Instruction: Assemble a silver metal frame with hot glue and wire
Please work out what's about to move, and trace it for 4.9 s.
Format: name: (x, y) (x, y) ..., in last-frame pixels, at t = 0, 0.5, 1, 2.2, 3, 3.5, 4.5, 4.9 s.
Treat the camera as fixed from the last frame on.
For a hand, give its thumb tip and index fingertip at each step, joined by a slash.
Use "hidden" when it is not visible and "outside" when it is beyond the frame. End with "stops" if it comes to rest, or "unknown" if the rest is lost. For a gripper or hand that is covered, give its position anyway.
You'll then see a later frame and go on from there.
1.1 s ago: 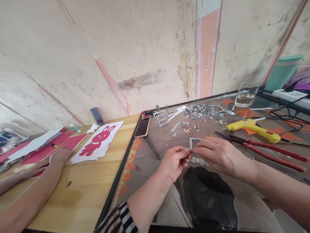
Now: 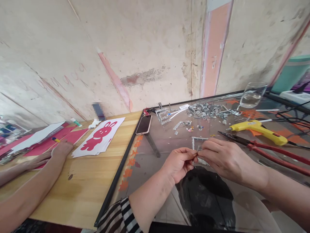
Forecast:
thin silver wire piece: (197, 154) (196, 150) (195, 148) (196, 148) (194, 150) (197, 150) stops
left hand: (199, 152)/(196, 156) (198, 147)/(197, 152) (196, 145)/(195, 151) (194, 146)/(195, 151) (193, 147)/(194, 153) (196, 149)/(196, 154) stops
right hand: (205, 156)/(203, 161) (198, 147)/(201, 154) (200, 147)/(199, 150) (206, 151)/(199, 150) (197, 150)/(199, 154) (201, 145)/(200, 145) (201, 144)/(201, 147) (200, 145)/(202, 149)

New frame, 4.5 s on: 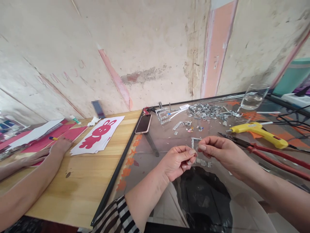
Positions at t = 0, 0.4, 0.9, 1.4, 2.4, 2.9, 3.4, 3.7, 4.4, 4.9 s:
thin silver wire piece: (197, 150) (197, 151) (200, 158) (201, 164) (204, 166) (202, 160) (198, 155) (203, 157) (201, 154) (200, 157)
left hand: (196, 151)/(195, 156) (196, 152)/(195, 156) (197, 161)/(198, 165) (199, 165)/(198, 170) (203, 167)/(200, 167) (201, 161)/(198, 166) (198, 154)/(193, 161) (203, 156)/(200, 163) (201, 156)/(199, 162) (202, 158)/(197, 163)
right hand: (200, 145)/(201, 148) (200, 146)/(202, 151) (204, 157)/(202, 158) (207, 165)/(201, 167) (209, 165)/(206, 167) (209, 159)/(203, 163) (206, 157)/(202, 159) (206, 155)/(211, 163) (207, 149)/(203, 150) (209, 160)/(199, 158)

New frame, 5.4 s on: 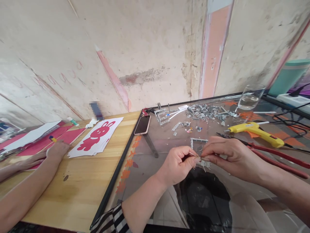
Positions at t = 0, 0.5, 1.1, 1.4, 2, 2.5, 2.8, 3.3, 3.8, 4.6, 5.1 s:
thin silver wire piece: (201, 159) (199, 158) (197, 155) (199, 158) (198, 157) (193, 151) (191, 150) (193, 151) (195, 150) (197, 154) (199, 156)
left hand: (200, 158)/(199, 164) (197, 160)/(198, 165) (197, 155)/(194, 161) (200, 157)/(197, 162) (196, 157)/(198, 162) (191, 147)/(190, 153) (191, 146)/(190, 153) (194, 148)/(190, 155) (193, 150)/(194, 156) (197, 154)/(194, 159) (199, 156)/(196, 161)
right hand: (206, 156)/(203, 161) (198, 156)/(205, 163) (205, 155)/(197, 153) (206, 157)/(199, 155) (203, 155)/(206, 162) (206, 146)/(203, 144) (204, 157)/(194, 153) (204, 155)/(197, 155) (200, 154)/(205, 161) (203, 155)/(196, 148) (204, 155)/(201, 151)

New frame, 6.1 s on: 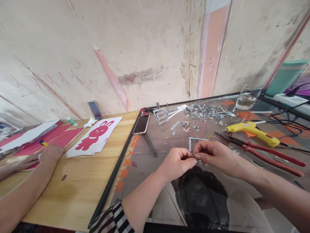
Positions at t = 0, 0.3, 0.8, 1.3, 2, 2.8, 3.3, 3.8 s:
thin silver wire piece: (197, 159) (198, 163) (194, 149) (195, 149) (193, 149) (194, 154) (195, 157) (195, 157)
left hand: (198, 161)/(196, 165) (199, 161)/(194, 165) (191, 147)/(196, 152) (195, 151)/(193, 151) (193, 150)/(191, 151) (192, 156)/(190, 157) (194, 160)/(193, 158) (195, 157)/(192, 158)
right hand: (197, 155)/(199, 159) (195, 156)/(199, 158) (197, 144)/(199, 147) (196, 145)/(198, 147) (195, 147)/(196, 148) (202, 154)/(197, 154) (206, 157)/(198, 157) (204, 156)/(197, 155)

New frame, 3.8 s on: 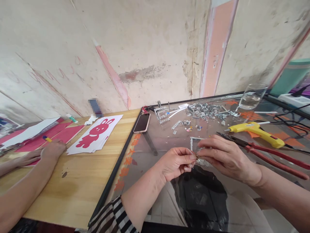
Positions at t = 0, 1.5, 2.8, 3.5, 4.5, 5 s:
right hand: (206, 156)/(199, 155) (206, 156)/(196, 156) (202, 153)/(199, 158) (209, 149)/(197, 146) (202, 154)/(199, 159) (203, 149)/(197, 150)

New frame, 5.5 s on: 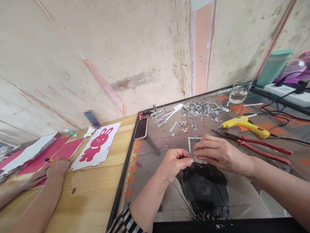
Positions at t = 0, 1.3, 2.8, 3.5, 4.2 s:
left hand: (196, 160)/(193, 161) (195, 160)/(193, 161) (195, 164)/(195, 164) (193, 155)/(197, 160) (195, 154)/(194, 158)
right hand: (201, 158)/(195, 156) (203, 152)/(193, 150) (199, 160)/(196, 159) (194, 153)/(196, 156) (194, 149)/(197, 153)

